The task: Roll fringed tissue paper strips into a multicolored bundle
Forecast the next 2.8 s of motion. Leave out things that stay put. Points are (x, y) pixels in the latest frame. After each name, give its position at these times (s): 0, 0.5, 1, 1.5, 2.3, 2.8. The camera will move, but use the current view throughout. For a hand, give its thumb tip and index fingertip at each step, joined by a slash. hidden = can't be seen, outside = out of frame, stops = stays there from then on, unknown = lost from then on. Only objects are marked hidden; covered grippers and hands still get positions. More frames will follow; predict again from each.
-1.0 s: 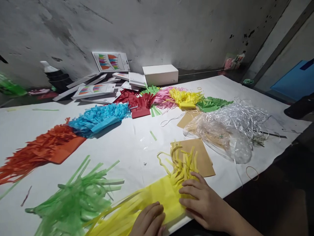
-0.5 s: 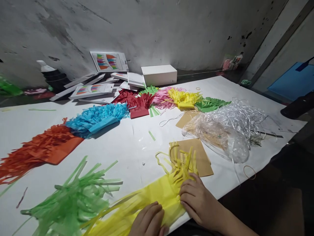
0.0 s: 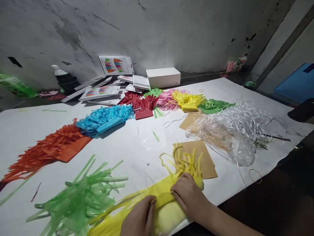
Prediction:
right hand: (173, 191)/(171, 196) (168, 190)/(167, 194) (166, 199)/(167, 203) (171, 184)/(173, 188) (169, 193)/(172, 200) (177, 181)/(176, 184)

